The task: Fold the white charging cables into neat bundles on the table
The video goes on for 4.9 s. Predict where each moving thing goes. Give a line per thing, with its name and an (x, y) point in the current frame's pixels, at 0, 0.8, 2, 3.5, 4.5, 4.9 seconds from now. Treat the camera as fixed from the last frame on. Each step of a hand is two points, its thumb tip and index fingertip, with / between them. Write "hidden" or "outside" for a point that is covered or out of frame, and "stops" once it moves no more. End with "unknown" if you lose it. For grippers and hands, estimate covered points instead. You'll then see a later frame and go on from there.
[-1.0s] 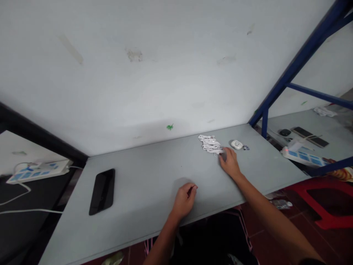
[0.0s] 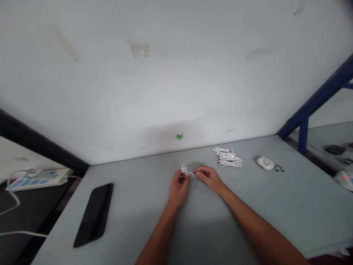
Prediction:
white charging cable: (188, 172) (186, 176) (188, 177) (158, 171) (153, 174) (153, 174)
white charging cable: (230, 163) (230, 163) (230, 163) (225, 165) (191, 178) (192, 178)
thin white twist tie: (192, 174) (192, 176) (195, 179) (270, 188) stops
left hand: (190, 175)/(189, 176) (188, 175)/(188, 176) (190, 179)/(190, 179) (161, 172)/(160, 165) (193, 182)/(194, 176) (193, 182)/(194, 177)
right hand: (194, 171)/(192, 174) (193, 179)/(189, 182) (194, 176)/(195, 177) (227, 169)/(227, 167) (196, 181)/(195, 181) (195, 180)/(196, 180)

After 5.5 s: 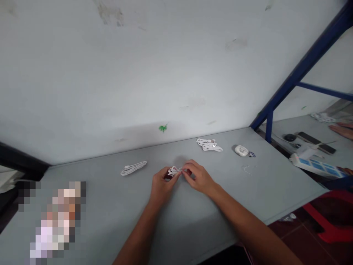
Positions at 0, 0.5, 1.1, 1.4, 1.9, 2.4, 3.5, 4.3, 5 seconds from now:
white charging cable: (174, 171) (179, 173) (178, 173) (181, 175) (180, 177) (179, 179) (179, 171) (141, 178) (139, 169)
thin white twist tie: hidden hidden hidden hidden (183, 175) (182, 178) (184, 175) (247, 158) (250, 164)
left hand: (180, 173)/(178, 174) (177, 177)/(183, 174) (181, 174)/(180, 176) (184, 178)/(183, 179) (183, 176)/(183, 179) (182, 175)/(181, 182) (181, 171)/(179, 170) (139, 185)/(139, 173) (132, 180)/(138, 163)
right hand: (184, 173)/(181, 173) (180, 173)/(184, 179) (183, 176)/(182, 177) (186, 177)/(187, 181) (184, 176)/(182, 174) (185, 179)/(184, 184) (185, 173)/(187, 178) (249, 161)/(246, 160) (221, 151)/(223, 146)

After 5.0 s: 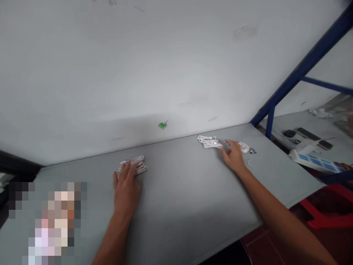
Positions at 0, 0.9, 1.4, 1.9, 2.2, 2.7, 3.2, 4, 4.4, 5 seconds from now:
white charging cable: (213, 146) (181, 168) (183, 170) (182, 174) (186, 171) (182, 174) (182, 169) (180, 170) (181, 169) (166, 197)
thin white twist tie: hidden hidden hidden hidden hidden hidden hidden (185, 170) (187, 167) (219, 160)
left hand: (131, 180)/(138, 163) (185, 170)/(186, 168) (185, 172)/(183, 162) (182, 167)/(180, 162) (189, 175)/(188, 166) (187, 170)/(186, 177) (185, 173)/(185, 175) (184, 169)/(184, 172) (184, 169)/(184, 167) (167, 198)/(159, 200)
right hand: (222, 148)/(224, 142) (185, 169)/(186, 170) (186, 169)/(186, 171) (187, 171)/(186, 172) (188, 168)/(187, 169) (189, 174)/(185, 176) (185, 172)/(186, 175) (187, 174)/(184, 174) (187, 166)/(188, 169) (228, 161)/(226, 162)

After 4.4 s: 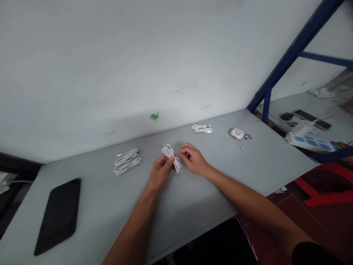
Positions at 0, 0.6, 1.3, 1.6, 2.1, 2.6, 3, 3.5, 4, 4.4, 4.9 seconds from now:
white charging cable: (172, 158) (157, 186) (120, 174) stops
white charging cable: (202, 130) (202, 130) (203, 129) (181, 145) (176, 160) (181, 166) (177, 162) (177, 161) (175, 165) (179, 157) (178, 165)
thin white twist tie: (178, 155) (211, 148) (245, 145) (245, 145) (245, 145) (245, 145) (245, 145) (245, 145) hidden hidden hidden
left hand: (175, 157)/(176, 156) (160, 185)/(153, 188) (154, 165)/(154, 161) (177, 155)/(177, 151) (179, 161)/(180, 156) (183, 167)/(184, 165) (180, 161)/(179, 163) (180, 157)/(178, 163) unknown
right hand: (179, 155)/(180, 158) (219, 148)/(218, 149) (208, 135)/(208, 132) (188, 147)/(189, 147) (181, 160)/(177, 160) (184, 164)/(185, 166) (181, 163)/(182, 163) (177, 158)/(182, 164) (181, 160)/(177, 163) (180, 160)/(183, 163) (183, 162)/(181, 163)

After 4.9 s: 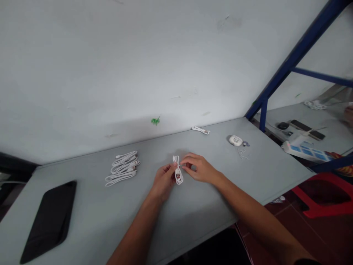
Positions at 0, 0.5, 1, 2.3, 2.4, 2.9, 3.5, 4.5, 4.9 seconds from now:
white charging cable: (178, 170) (185, 170) (176, 171) (126, 190) (125, 187) (121, 184) (116, 187) stops
white charging cable: (201, 130) (201, 130) (201, 130) (201, 130) (201, 130) (195, 139) (169, 162) (174, 171) (178, 166)
thin white twist tie: (181, 166) (188, 172) (180, 166) (241, 151) (239, 149) (240, 153) stops
left hand: (179, 163)/(179, 170) (186, 173)/(186, 174) (178, 163)/(177, 172) (131, 191)/(133, 187) (125, 188)/(128, 183) (133, 179)/(135, 171) (172, 164)/(175, 162) (177, 168)/(174, 172) (180, 170)/(177, 171)
right hand: (182, 167)/(180, 168) (185, 173)/(187, 174) (181, 167)/(179, 166) (233, 153)/(233, 150) (231, 149)/(231, 145) (199, 138)/(197, 143) (178, 164)/(175, 161) (180, 168)/(177, 169) (179, 166)/(179, 169)

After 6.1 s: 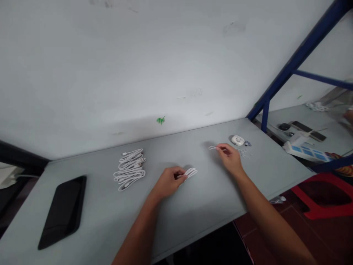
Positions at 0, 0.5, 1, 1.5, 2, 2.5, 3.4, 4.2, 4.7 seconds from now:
white charging cable: (188, 174) (177, 182) (134, 174) (131, 176) (131, 176) (142, 187) (174, 168) (174, 167) (172, 162)
thin white twist tie: (213, 147) (244, 153) stops
left hand: (188, 177)/(189, 179) (171, 184)/(174, 181) (130, 174)/(133, 164) (158, 183)/(160, 180) (155, 183)/(155, 180) (146, 198)/(144, 193) (173, 160)/(176, 159) (167, 168)/(168, 169) (165, 162)/(165, 163)
right hand: (218, 148)/(216, 148) (223, 186)/(221, 180) (201, 172)/(198, 171) (190, 178)/(189, 181) (184, 173)/(183, 177) (184, 174)/(183, 178) (180, 158)/(180, 160) (180, 166)/(181, 168) (179, 165)/(184, 165)

